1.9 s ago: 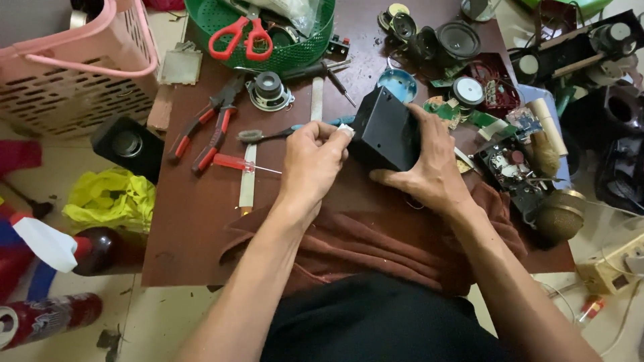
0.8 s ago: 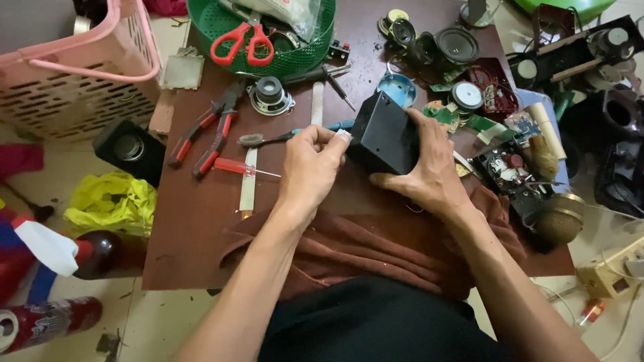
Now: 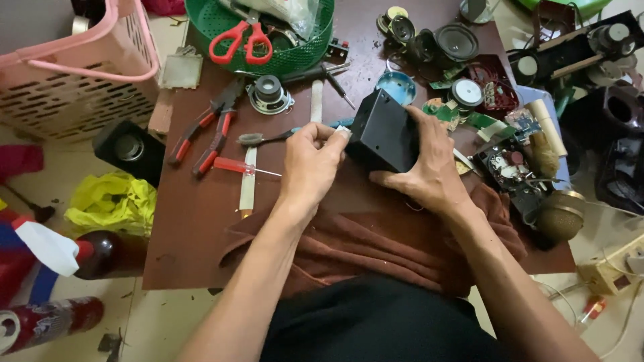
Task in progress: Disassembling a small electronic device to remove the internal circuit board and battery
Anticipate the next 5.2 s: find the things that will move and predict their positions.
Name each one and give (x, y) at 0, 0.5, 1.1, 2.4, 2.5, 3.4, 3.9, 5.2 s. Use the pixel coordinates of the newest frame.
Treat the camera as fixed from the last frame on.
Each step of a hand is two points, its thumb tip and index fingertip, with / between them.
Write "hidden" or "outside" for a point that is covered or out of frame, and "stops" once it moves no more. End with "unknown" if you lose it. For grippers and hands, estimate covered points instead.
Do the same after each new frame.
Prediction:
razor blade: (343, 132) (342, 134) (340, 134) (341, 135) (345, 135) (316, 146) stops
black plastic back cover: (388, 131) (388, 131) (386, 131) (388, 130) (388, 131) (395, 147) (480, 124) (464, 135)
left hand: (344, 135)/(344, 142) (344, 137)/(343, 144) (341, 140)/(342, 147) (345, 139)/(345, 146) (347, 140)/(347, 145) (316, 143)/(317, 157) (315, 142)/(312, 157) (315, 145)/(315, 152)
right hand: (372, 181)/(408, 104) (371, 180)/(406, 104) (371, 183)/(407, 103) (370, 180)/(407, 104) (370, 181)/(405, 105) (368, 182)/(424, 115) (481, 112)/(449, 122) (382, 172)/(415, 144)

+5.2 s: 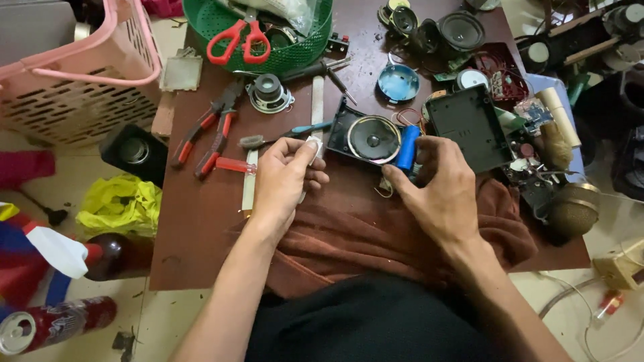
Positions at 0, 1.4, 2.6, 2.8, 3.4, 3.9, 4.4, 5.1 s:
razor blade: (315, 145) (309, 142) (309, 142) (310, 141) (310, 142) (311, 142) (320, 146) (334, 154)
black speaker housing with blue battery: (372, 139) (342, 107) stops
long green circuit board: (392, 181) (368, 153) (375, 151) (379, 150) (385, 149) (385, 149) (386, 149) (372, 155)
left hand: (315, 143)/(315, 150) (314, 141)/(315, 151) (314, 141)/(315, 151) (315, 142)/(316, 152) (314, 141)/(316, 151) (315, 141)/(317, 151) (327, 149)/(328, 157) (338, 160)/(341, 165)
right hand: (384, 168)/(418, 140) (397, 145)/(399, 126) (400, 141)/(412, 121) (416, 136)/(420, 124) (413, 139)/(422, 121) (411, 140)/(420, 123) (412, 137)/(416, 126) (403, 150)/(407, 130)

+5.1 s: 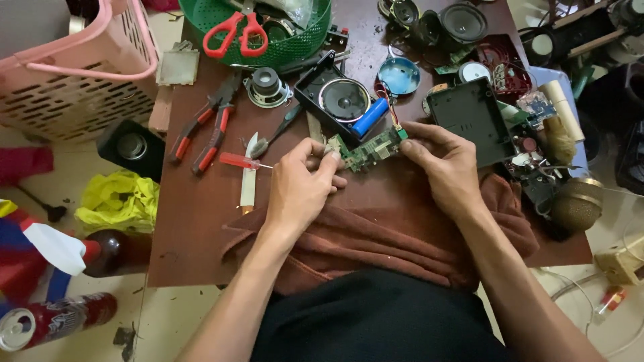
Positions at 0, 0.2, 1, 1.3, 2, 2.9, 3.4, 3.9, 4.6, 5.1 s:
razor blade: (332, 149) (334, 149) (327, 145) (327, 145) (324, 144) (325, 143) (325, 144) (325, 144) (325, 145) (315, 145)
black plastic back cover: (469, 122) (469, 122) (469, 122) (469, 122) (469, 122) (466, 121) (462, 124) (424, 116) (415, 123) (455, 123)
black speaker housing with blue battery: (340, 100) (340, 100) (340, 100) (340, 100) (353, 92) (346, 111) stops
left hand: (335, 155)/(339, 160) (337, 154)/(341, 158) (332, 149)/(336, 156) (332, 149)/(335, 157) (328, 149)/(332, 156) (330, 146)/(331, 156) (329, 147)/(330, 155) (331, 150)/(335, 156) (331, 149)/(334, 156) (323, 147)/(319, 137)
right hand: (402, 145)/(406, 124) (401, 148)/(406, 121) (410, 138)/(412, 127) (417, 136)/(415, 126) (387, 97)/(391, 77) (443, 141)/(496, 118) (434, 154)/(516, 126) (444, 157)/(456, 119) (435, 155)/(448, 147) (464, 153)/(480, 154)

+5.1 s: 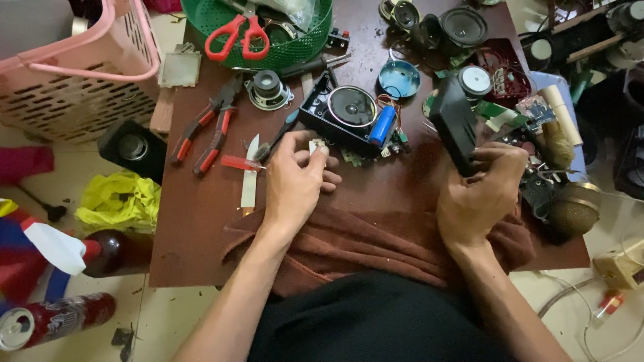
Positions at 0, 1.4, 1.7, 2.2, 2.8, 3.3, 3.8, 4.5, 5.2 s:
razor blade: (317, 147) (296, 144) (296, 144) (288, 139) (293, 139) (303, 142) (303, 139) (304, 147) (308, 155)
long green circuit board: (375, 150) (375, 150) (375, 150) (375, 150) (375, 150) (362, 169) (370, 174) (369, 166) (374, 155)
left hand: (325, 148)/(321, 139) (327, 141)/(300, 126) (309, 148)/(301, 126) (310, 145)/(288, 117) (326, 137)/(295, 121) (315, 158)/(304, 118) (314, 153)/(304, 115) (331, 147)/(311, 125) (334, 146)/(323, 135)
right hand: (464, 156)/(480, 157) (343, 166)/(411, 100) (379, 160)/(400, 127) (375, 166)/(389, 156) (344, 188)/(381, 153) (378, 178)/(414, 140) (404, 171)/(412, 146) (399, 170)/(410, 145) (406, 159)/(406, 143)

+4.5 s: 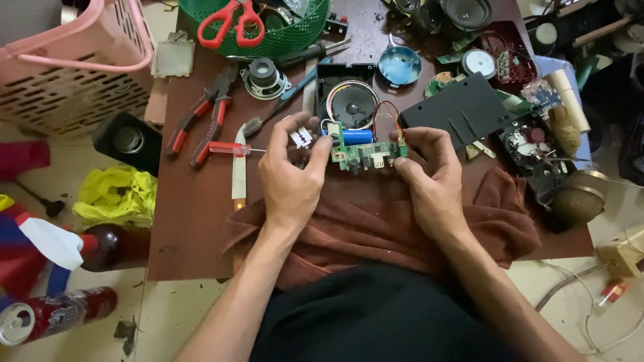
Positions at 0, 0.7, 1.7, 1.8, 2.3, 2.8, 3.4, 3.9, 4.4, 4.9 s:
razor blade: (301, 138) (304, 146) (308, 149) (307, 149) (301, 146) (299, 146) (298, 145) (300, 145) (296, 145) (294, 143)
black plastic back cover: (456, 113) (456, 113) (456, 113) (456, 113) (456, 113) (456, 113) (456, 113) (456, 113) (416, 111) (421, 135)
long green circuit board: (366, 156) (372, 145) (366, 151) (366, 150) (363, 148) (364, 152) (360, 179) stops
left hand: (328, 138)/(308, 115) (331, 136)/(320, 125) (332, 140)/(324, 131) (332, 140)/(324, 129) (324, 137)/(316, 126) (322, 132)/(314, 127) (317, 130)/(312, 127) (319, 131)/(311, 126) (316, 134)/(310, 128) (312, 133)/(308, 127)
right hand: (398, 161)/(410, 135) (405, 149)/(406, 133) (398, 153)/(403, 136) (397, 153)/(403, 135) (396, 152)/(405, 133) (405, 154)/(408, 131) (393, 160)/(391, 147) (406, 148)/(422, 131) (408, 158)/(438, 144) (420, 86)/(446, 61)

